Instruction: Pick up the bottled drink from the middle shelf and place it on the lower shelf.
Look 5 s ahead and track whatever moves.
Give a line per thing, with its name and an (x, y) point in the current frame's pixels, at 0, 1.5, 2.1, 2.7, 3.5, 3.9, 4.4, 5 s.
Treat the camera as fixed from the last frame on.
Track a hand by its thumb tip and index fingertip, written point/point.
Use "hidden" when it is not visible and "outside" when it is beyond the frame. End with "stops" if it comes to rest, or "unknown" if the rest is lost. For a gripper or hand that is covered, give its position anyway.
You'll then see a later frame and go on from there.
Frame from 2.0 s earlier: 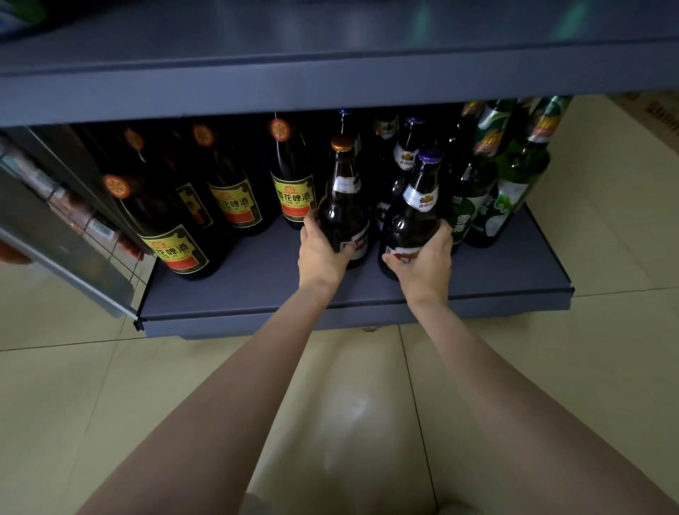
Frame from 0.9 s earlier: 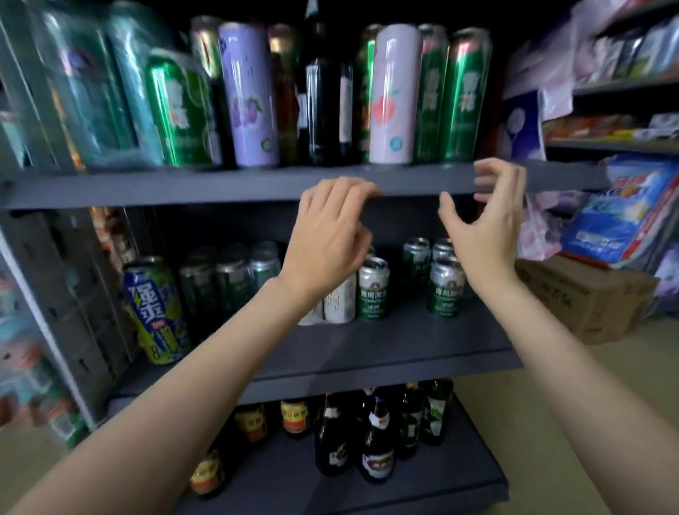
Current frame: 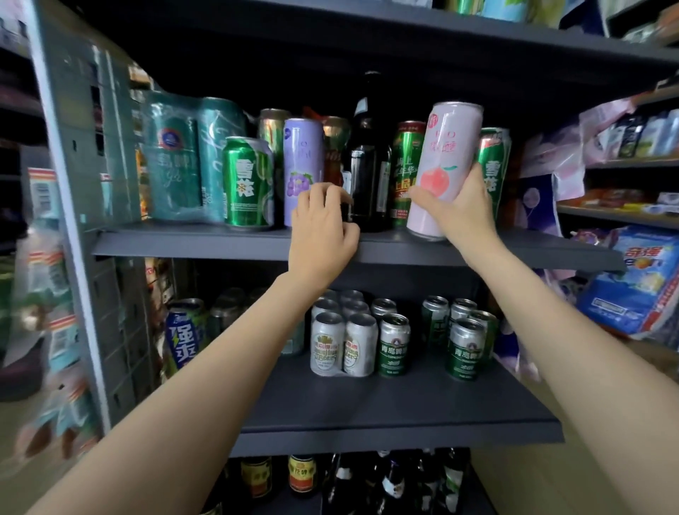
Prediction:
dark beer bottle with blue cap: (367, 165) (371, 164) (363, 399) outside outside outside outside outside
tall beer bottle with yellow label: (302, 475) (302, 475) (302, 475) (302, 475) (302, 475) (302, 475) (302, 475) (303, 459)
left hand: (340, 223)/(339, 204) (293, 214)/(288, 196) (240, 416)/(245, 389) outside/(300, 489) outside/(324, 484) outside/(324, 485) outside/(323, 481) (317, 467)/(290, 445)
right hand: (411, 188)/(446, 167) (337, 179)/(398, 139) (337, 462)/(361, 374) outside/(439, 491) outside/(389, 513) outside/(373, 513) outside outside/(351, 506)

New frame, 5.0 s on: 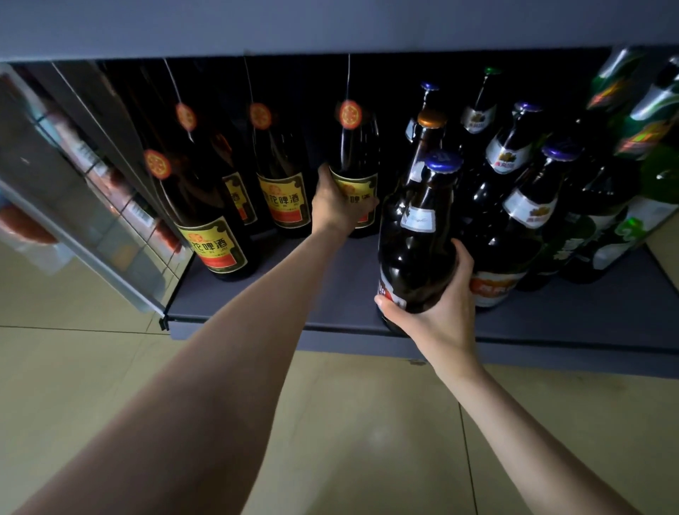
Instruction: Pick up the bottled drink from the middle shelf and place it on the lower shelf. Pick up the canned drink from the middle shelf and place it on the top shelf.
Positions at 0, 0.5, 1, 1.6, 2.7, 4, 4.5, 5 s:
dark beer bottle with blue cap: (418, 253) (414, 256) (347, 236) (334, 211) stops
tall beer bottle with yellow label: (352, 170) (332, 197) (263, 214) (253, 210) (248, 218) stops
left hand: (378, 197)/(335, 168) (362, 230)/(320, 195) (306, 249)/(263, 216) (290, 248)/(251, 226) (255, 283)/(259, 254) outside outside outside
right hand: (379, 301)/(435, 239) (374, 303)/(433, 246) (315, 279)/(372, 221) (314, 260)/(358, 218) (345, 260)/(358, 228) outside outside outside

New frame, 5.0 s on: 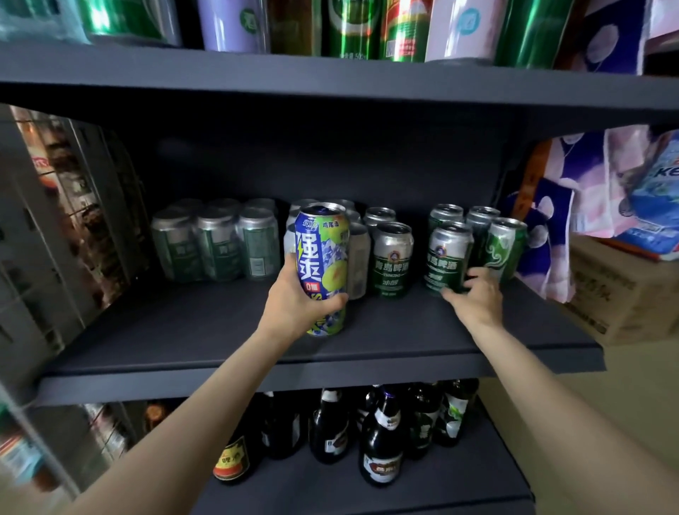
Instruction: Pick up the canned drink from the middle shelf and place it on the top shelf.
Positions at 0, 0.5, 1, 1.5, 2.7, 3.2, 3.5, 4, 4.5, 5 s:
blue and lime-green Strong can: (323, 269) (333, 279) (573, 190) hidden hidden hidden hidden hidden hidden hidden
left hand: (347, 296)/(316, 260) (353, 317)/(323, 271) (401, 221)/(403, 157) unknown
right hand: (442, 288)/(466, 274) (389, 296)/(399, 259) (634, 120)/(599, 79) unknown

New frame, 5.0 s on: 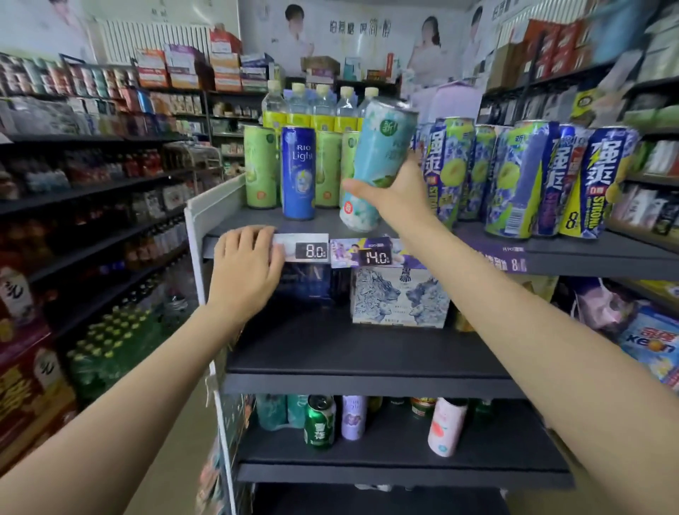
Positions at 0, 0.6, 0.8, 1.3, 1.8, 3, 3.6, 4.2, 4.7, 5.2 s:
pink peach RIO can: (447, 427) (447, 427) (447, 427) (447, 427) (447, 427) (447, 427) (447, 427) (447, 427) (432, 431) (473, 445)
purple grape RIO can: (353, 417) (353, 417) (353, 417) (353, 417) (353, 417) (353, 417) (353, 417) (353, 417) (352, 403) (382, 460)
light blue RIO can: (376, 165) (350, 177) stops
short green Snow beer can: (319, 420) (319, 420) (319, 420) (316, 419) (333, 436) outside (454, 489) (454, 497) stops
left hand: (277, 243)/(267, 238) (260, 246)/(259, 230) (254, 360)/(257, 336) (231, 465)/(231, 441) (246, 488)/(248, 461) outside outside (370, 487)/(369, 464) (364, 424)/(336, 403) (392, 481)/(378, 442)
right hand: (340, 185)/(377, 158) (352, 197)/(379, 188) (348, 380)/(364, 371) (305, 426)/(321, 384) (320, 441)/(342, 409) outside (445, 514)/(463, 491) (441, 431)/(464, 412) (414, 450)/(432, 426) (453, 476)/(461, 437)

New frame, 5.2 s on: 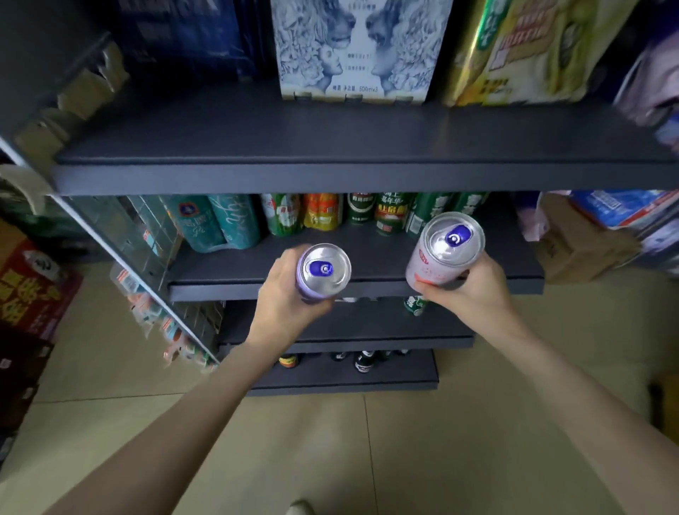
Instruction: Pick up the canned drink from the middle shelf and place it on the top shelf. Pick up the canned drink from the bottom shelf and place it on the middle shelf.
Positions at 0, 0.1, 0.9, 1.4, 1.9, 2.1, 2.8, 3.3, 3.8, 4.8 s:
pink peach RIO can: (443, 253) (452, 241) hidden outside outside outside hidden hidden hidden hidden
purple grape RIO can: (321, 274) (329, 260) hidden outside outside outside hidden hidden hidden hidden
tall green Snow beer can: (469, 203) (469, 203) (469, 203) (469, 203) (469, 203) (469, 203) (469, 203) (469, 203) (469, 203) (468, 187)
left hand: (336, 295)/(319, 255) (345, 289)/(327, 242) unknown

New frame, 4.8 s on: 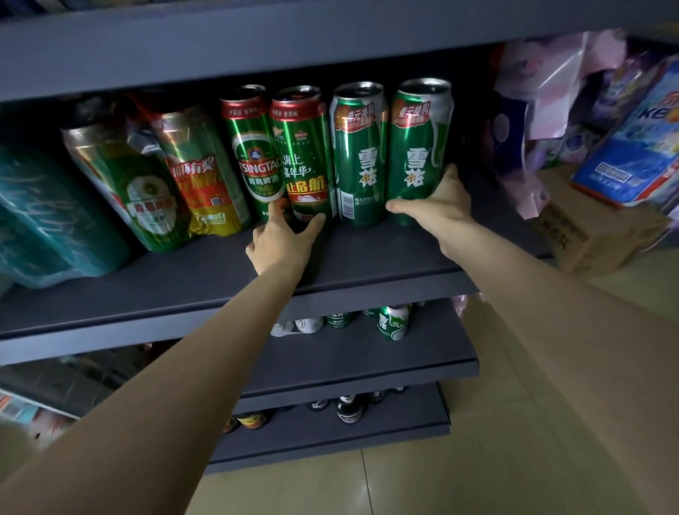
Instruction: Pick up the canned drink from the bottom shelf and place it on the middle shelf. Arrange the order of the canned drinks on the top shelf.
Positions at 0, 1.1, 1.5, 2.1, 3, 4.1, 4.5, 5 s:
short green Snow beer can: (394, 321) (394, 321) (394, 321) (394, 321) (374, 324) stops
tall green Snow beer can: (417, 149) (430, 167) stops
tall green Snow beer can: (360, 154) (361, 150) (363, 148) (365, 199) stops
left hand: (320, 211)/(280, 199) (324, 211)/(279, 205) (268, 243)/(270, 224) (266, 389)/(259, 372) (259, 416)/(257, 399) (275, 454)/(286, 414) unknown
right hand: (388, 200)/(437, 167) (344, 212)/(386, 178) (341, 207)/(395, 168) (387, 370)/(400, 336) (377, 355)/(387, 304) (386, 414)/(377, 394) unknown

